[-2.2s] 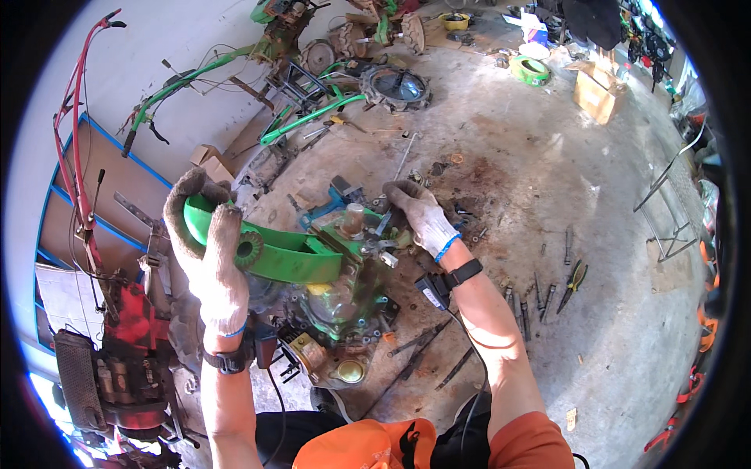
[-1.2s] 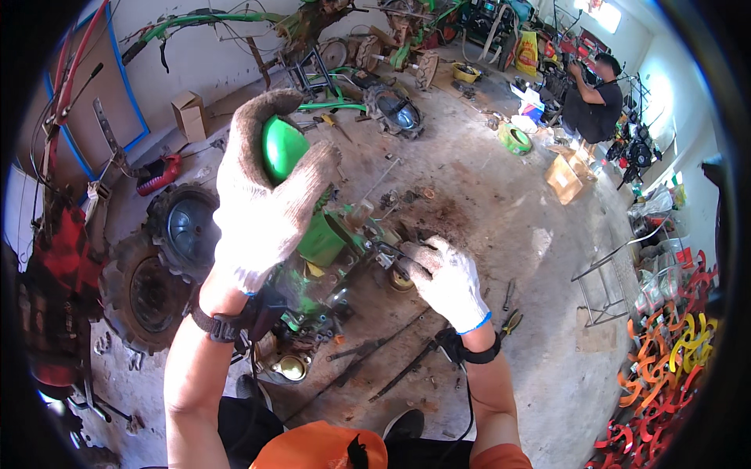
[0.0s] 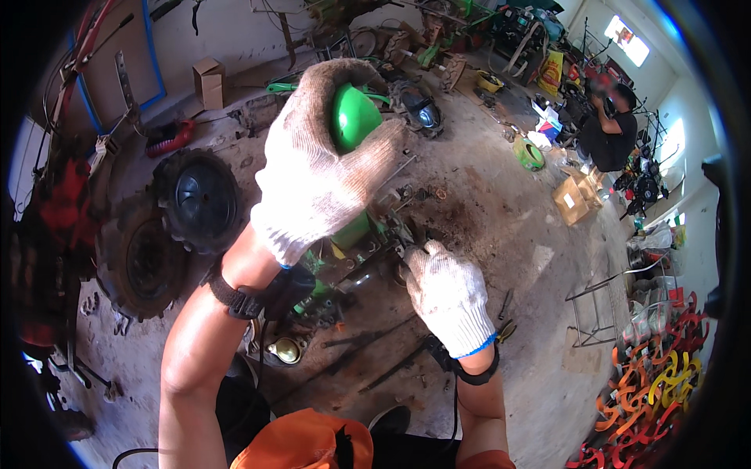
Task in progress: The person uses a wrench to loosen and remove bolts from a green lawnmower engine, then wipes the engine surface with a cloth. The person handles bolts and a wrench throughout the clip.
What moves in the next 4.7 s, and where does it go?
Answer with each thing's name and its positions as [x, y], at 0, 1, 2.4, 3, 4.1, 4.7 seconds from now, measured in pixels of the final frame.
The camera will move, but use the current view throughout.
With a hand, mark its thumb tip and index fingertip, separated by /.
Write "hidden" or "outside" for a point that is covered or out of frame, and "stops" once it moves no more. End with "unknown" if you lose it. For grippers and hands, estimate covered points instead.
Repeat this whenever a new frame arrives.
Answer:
dark metal wrench: [402, 238] [382, 208] hidden [379, 219] hidden [395, 223]
left hand: [390, 129]/[366, 78] [345, 109]/[325, 66] [363, 114]/[338, 66] [352, 109]/[331, 60] [363, 117]/[339, 71] [361, 114]/[335, 67]
right hand: [411, 274]/[416, 265] [386, 210]/[378, 203] [396, 270]/[402, 272] [393, 217]/[390, 203] [389, 262]/[394, 263] [404, 236]/[400, 221]

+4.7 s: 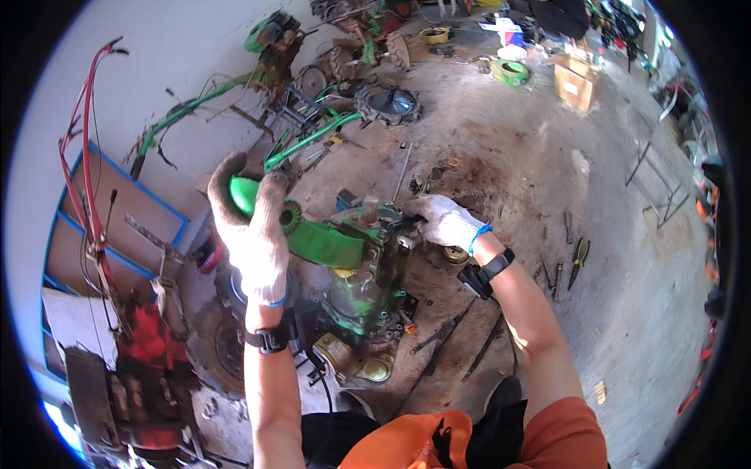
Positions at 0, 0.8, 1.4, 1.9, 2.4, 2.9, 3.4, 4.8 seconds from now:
dark metal wrench: [401, 219] [380, 224] [378, 223] [374, 222] stops
right hand: [415, 225]/[406, 215] [384, 231]/[385, 215] [381, 233]/[372, 204] [381, 232]/[378, 209] [381, 230]/[386, 215] [386, 229]/[395, 215] [384, 230]/[399, 225] [375, 232]/[369, 217]

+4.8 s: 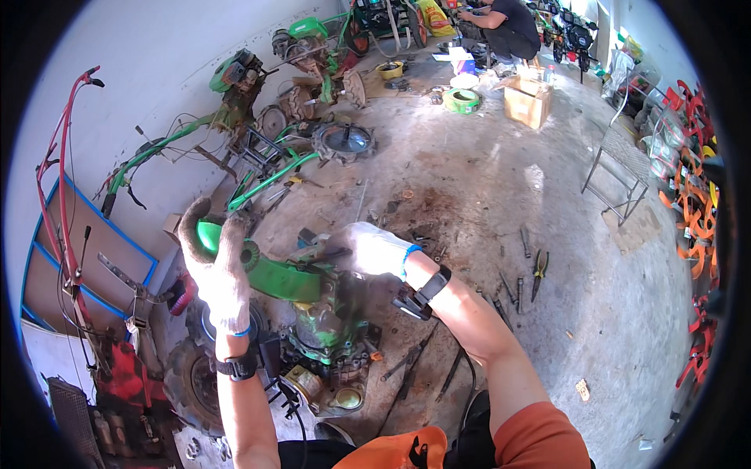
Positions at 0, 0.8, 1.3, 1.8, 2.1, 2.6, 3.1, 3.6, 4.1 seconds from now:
right hand: [332, 266]/[326, 253] [333, 266]/[330, 253] [333, 266]/[335, 252] [337, 265]/[340, 252] [338, 266]/[340, 251] [332, 268]/[334, 250] [335, 266]/[339, 252] [333, 266]/[336, 250] [334, 268]/[343, 250]

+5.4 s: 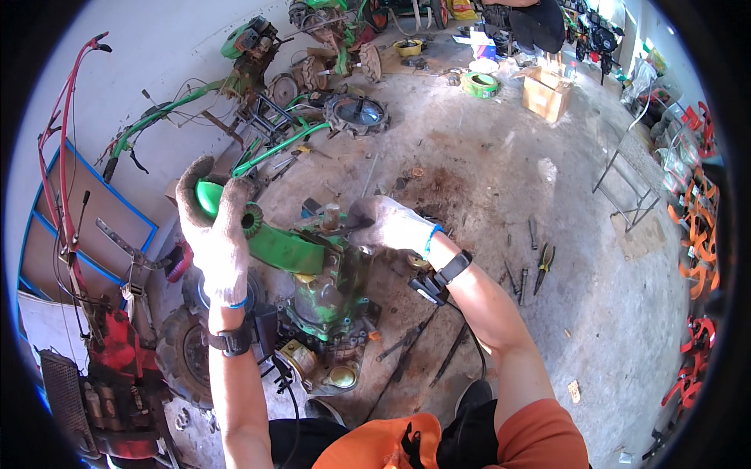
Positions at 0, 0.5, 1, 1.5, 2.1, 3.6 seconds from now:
dark metal wrench: [340, 231] [381, 198] hidden hidden hidden hidden
metal bolt fitting: hidden hidden hidden [430, 208] [384, 188] [330, 217]
left hand: [234, 181]/[209, 162] [232, 181]/[209, 160] [227, 178]/[207, 159] [223, 179]/[211, 170] [242, 170]/[230, 173] [191, 231]/[185, 209]
right hand: [354, 240]/[356, 227] [393, 212]/[385, 206] [448, 233]/[451, 227] [430, 200]/[433, 200] [386, 202]/[396, 189] [333, 213]/[330, 209]

